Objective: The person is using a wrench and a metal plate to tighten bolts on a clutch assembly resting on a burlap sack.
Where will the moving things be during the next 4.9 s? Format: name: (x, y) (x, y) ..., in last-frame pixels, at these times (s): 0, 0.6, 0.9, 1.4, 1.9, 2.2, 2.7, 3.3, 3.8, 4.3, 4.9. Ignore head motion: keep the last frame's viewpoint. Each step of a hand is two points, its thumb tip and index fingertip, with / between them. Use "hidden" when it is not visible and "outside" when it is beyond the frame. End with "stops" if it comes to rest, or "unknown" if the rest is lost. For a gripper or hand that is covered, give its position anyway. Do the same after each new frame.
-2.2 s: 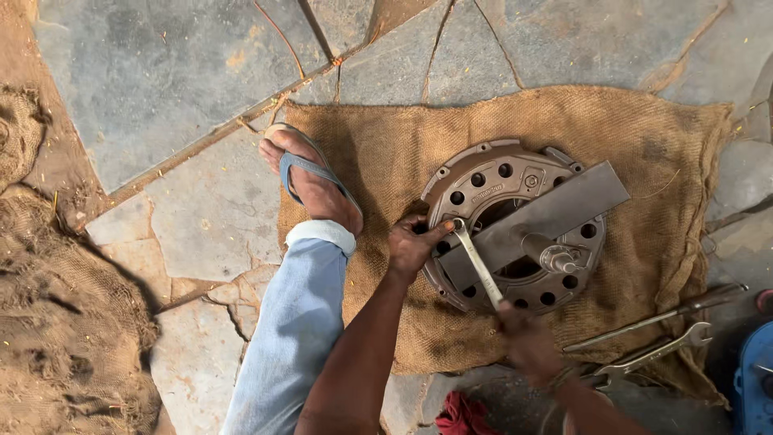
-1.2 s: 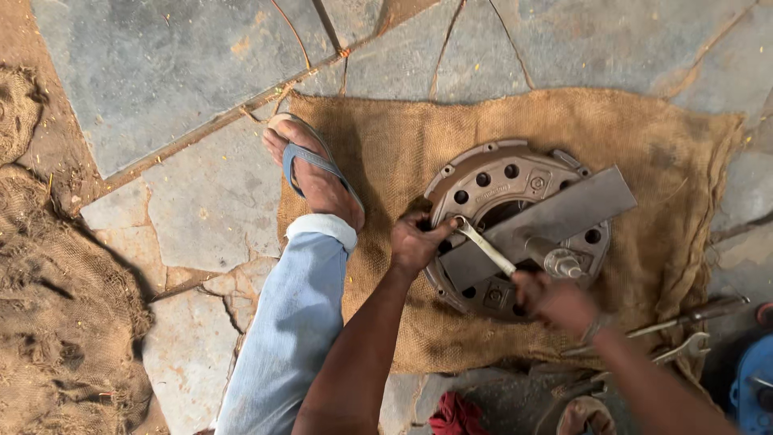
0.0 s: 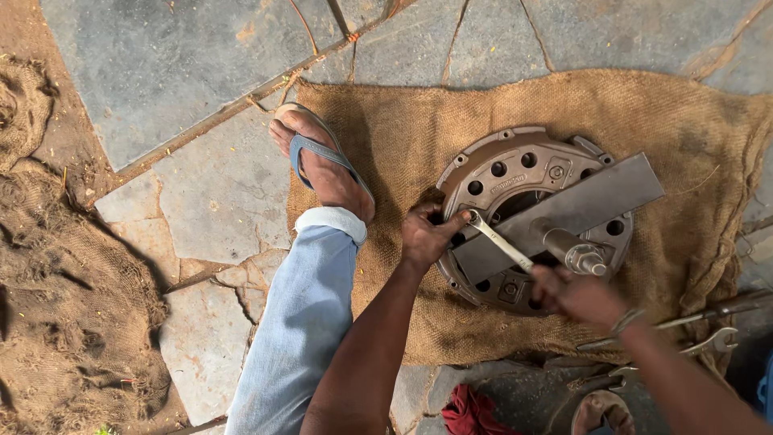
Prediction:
silver ring spanner: (507, 248) (474, 266) (511, 237) (496, 252) (470, 257) (488, 265) (488, 315) (534, 333) (514, 268) (503, 250) (513, 242)
left hand: (464, 215)/(451, 213) (467, 217)/(449, 207) (464, 217)/(447, 214) (462, 220)/(449, 212) (447, 205)/(443, 200) (455, 215)/(437, 209) (465, 316)/(463, 304) (443, 315)/(439, 300) (465, 234)/(445, 215) (467, 216)/(443, 207) (465, 217)/(439, 208)
right hand: (532, 278)/(539, 302) (476, 295)/(467, 316) (544, 260)/(555, 286) (512, 283)/(517, 302) (489, 283)/(486, 302) (499, 291)/(494, 320) (508, 345)/(507, 369) (556, 369)/(554, 378) (535, 290)/(539, 304) (525, 275)/(528, 289) (543, 261)/(553, 276)

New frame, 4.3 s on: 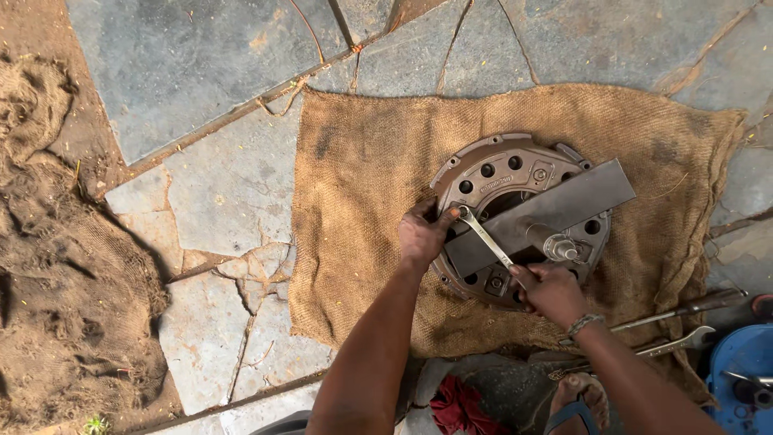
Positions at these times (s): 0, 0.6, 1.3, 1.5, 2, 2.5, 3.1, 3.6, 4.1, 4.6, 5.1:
silver ring spanner: (495, 248) (505, 241) (494, 247) (507, 235) (478, 255) (463, 257) (500, 247) (505, 238) (485, 253) (481, 254) (508, 338)
left hand: (462, 214)/(440, 206) (460, 214)/(437, 207) (462, 215)/(435, 207) (465, 214)/(439, 206) (460, 213)/(438, 211) (464, 215)/(440, 218) (463, 216)/(435, 209) (464, 218)/(439, 210) (462, 216)/(443, 213) (463, 215)/(441, 210) (587, 270)/(559, 220)
right hand: (515, 271)/(518, 285) (531, 258)/(542, 273) (515, 270)/(522, 296) (547, 267)/(551, 261) (491, 284)/(492, 311) (491, 297)/(489, 313) (522, 274)/(533, 305) (535, 258)/(546, 289) (503, 285)/(506, 316) (501, 284)/(501, 312) (516, 349)/(529, 367)

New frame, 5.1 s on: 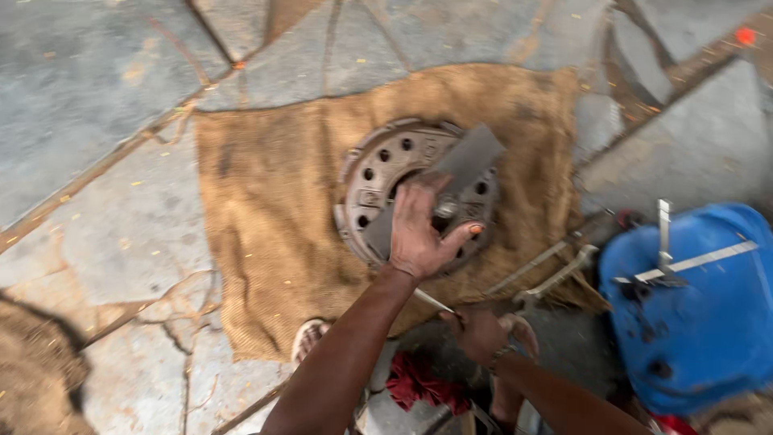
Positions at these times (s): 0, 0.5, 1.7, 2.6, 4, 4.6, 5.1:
silver ring spanner: (437, 304) (453, 307) stops
large open-end wrench: (558, 277) (580, 272) (537, 198) (498, 209) (483, 257) (405, 249) (500, 176)
left hand: (463, 219)/(432, 182) (465, 215)/(461, 194) (425, 248)/(396, 178) (423, 252)/(381, 185) (419, 249)/(376, 181) (411, 254)/(380, 181) (418, 246)/(378, 178)
right hand: (444, 310)/(460, 324) (548, 276)/(573, 277) (478, 201)/(496, 196) (467, 212)/(482, 222) (462, 235)/(456, 255) (421, 244)/(417, 247) (459, 187)/(497, 213)

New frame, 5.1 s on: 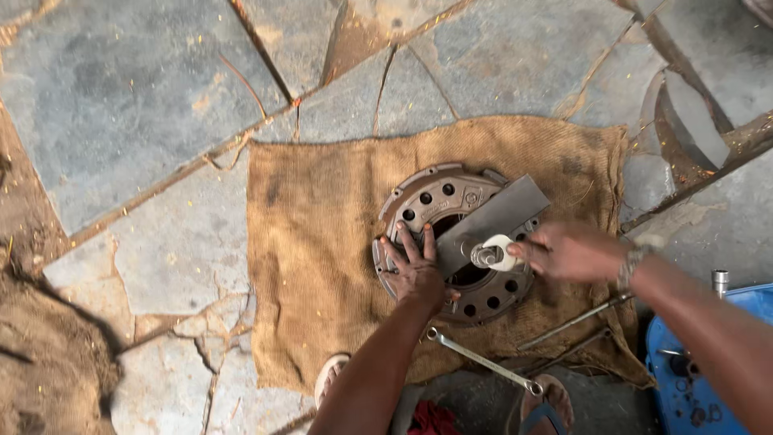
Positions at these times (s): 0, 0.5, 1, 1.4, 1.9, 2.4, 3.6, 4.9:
large open-end wrench: (568, 248) (466, 319) (569, 228) (556, 229) (531, 322) (448, 336) (444, 329) (469, 337)
left hand: (461, 295)/(425, 222) (442, 273)/(426, 210) (458, 291)/(428, 221) (455, 291)/(428, 222) (455, 296)/(433, 224) (456, 276)/(436, 209) (448, 283)/(434, 212) (452, 281)/(438, 214)
right hand: (511, 243)/(548, 272) (489, 278)/(464, 287) (514, 241)/(547, 261) (506, 259)/(530, 260) (538, 343)/(554, 347) (446, 329)/(436, 345) (420, 378)/(430, 342) (490, 342)/(458, 351)

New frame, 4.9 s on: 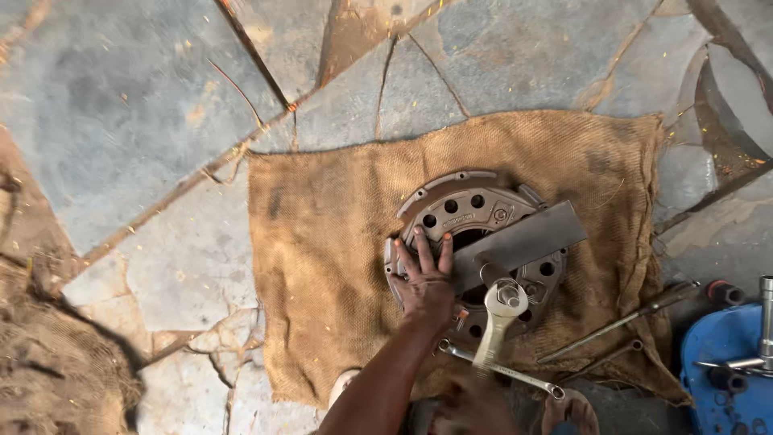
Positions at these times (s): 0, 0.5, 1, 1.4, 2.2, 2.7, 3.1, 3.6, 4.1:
large open-end wrench: (481, 362) (591, 363) (578, 270) (606, 287) (534, 390) (614, 296) (606, 278) (580, 267) (630, 343)
round clutch assembly: (476, 260) (477, 292) (476, 278) (486, 269) (490, 286) (484, 283) (480, 274) (490, 277) (487, 279)
flat rectangular metal plate: (504, 250) (502, 280) (501, 268) (515, 263) (517, 283) (510, 279) (507, 274) (518, 274) (513, 276)
left hand: (459, 312)/(442, 240) (463, 333)/(444, 251) (458, 321)/(443, 244) (459, 322)/(449, 242) (486, 357)/(457, 262) (485, 351)/(457, 257) (478, 344)/(456, 255) (484, 351)/(459, 256) (483, 349)/(456, 256)
right hand: (503, 369)/(469, 377) (583, 366)/(596, 361) (577, 293)/(602, 254) (596, 317)/(632, 285) (548, 398)/(544, 426) (637, 318)/(670, 322) (628, 296)/(687, 274) (600, 285)/(622, 243) (637, 363)/(672, 370)

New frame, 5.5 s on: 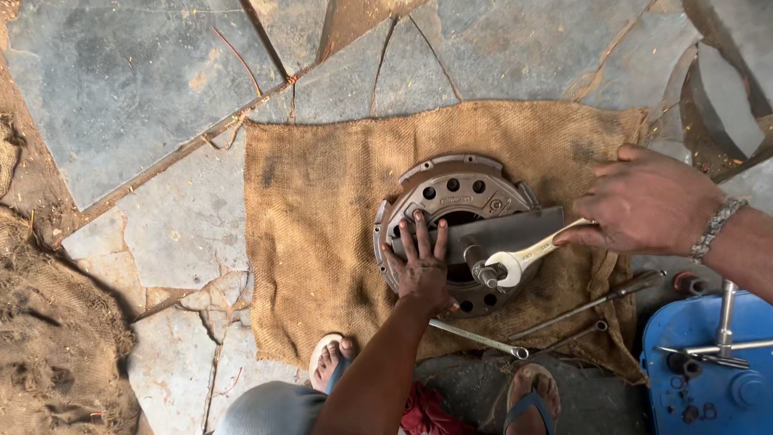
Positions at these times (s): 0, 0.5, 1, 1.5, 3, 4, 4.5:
large open-end wrench: (565, 236) (561, 284) (586, 263) (559, 266) (571, 290) (671, 358) (671, 358)
round clutch assembly: (458, 237) (457, 227) (456, 237) (455, 242) (456, 227) (462, 217) (462, 217)
flat rectangular metal plate: (483, 238) (489, 231) (483, 239) (485, 244) (483, 230) (490, 262) (490, 262)
left hand: (456, 311)/(440, 224) (459, 308)/(442, 218) (455, 311)/(440, 223) (459, 315)/(441, 227) (456, 304)/(440, 215) (436, 389)/(423, 324) outside/(449, 409)
right hand: (568, 250)/(603, 225) (561, 307)/(585, 292) (594, 274)/(624, 265) (565, 289)/(593, 261) (573, 309)/(608, 308) (557, 385)/(565, 360) (502, 386)/(513, 372)

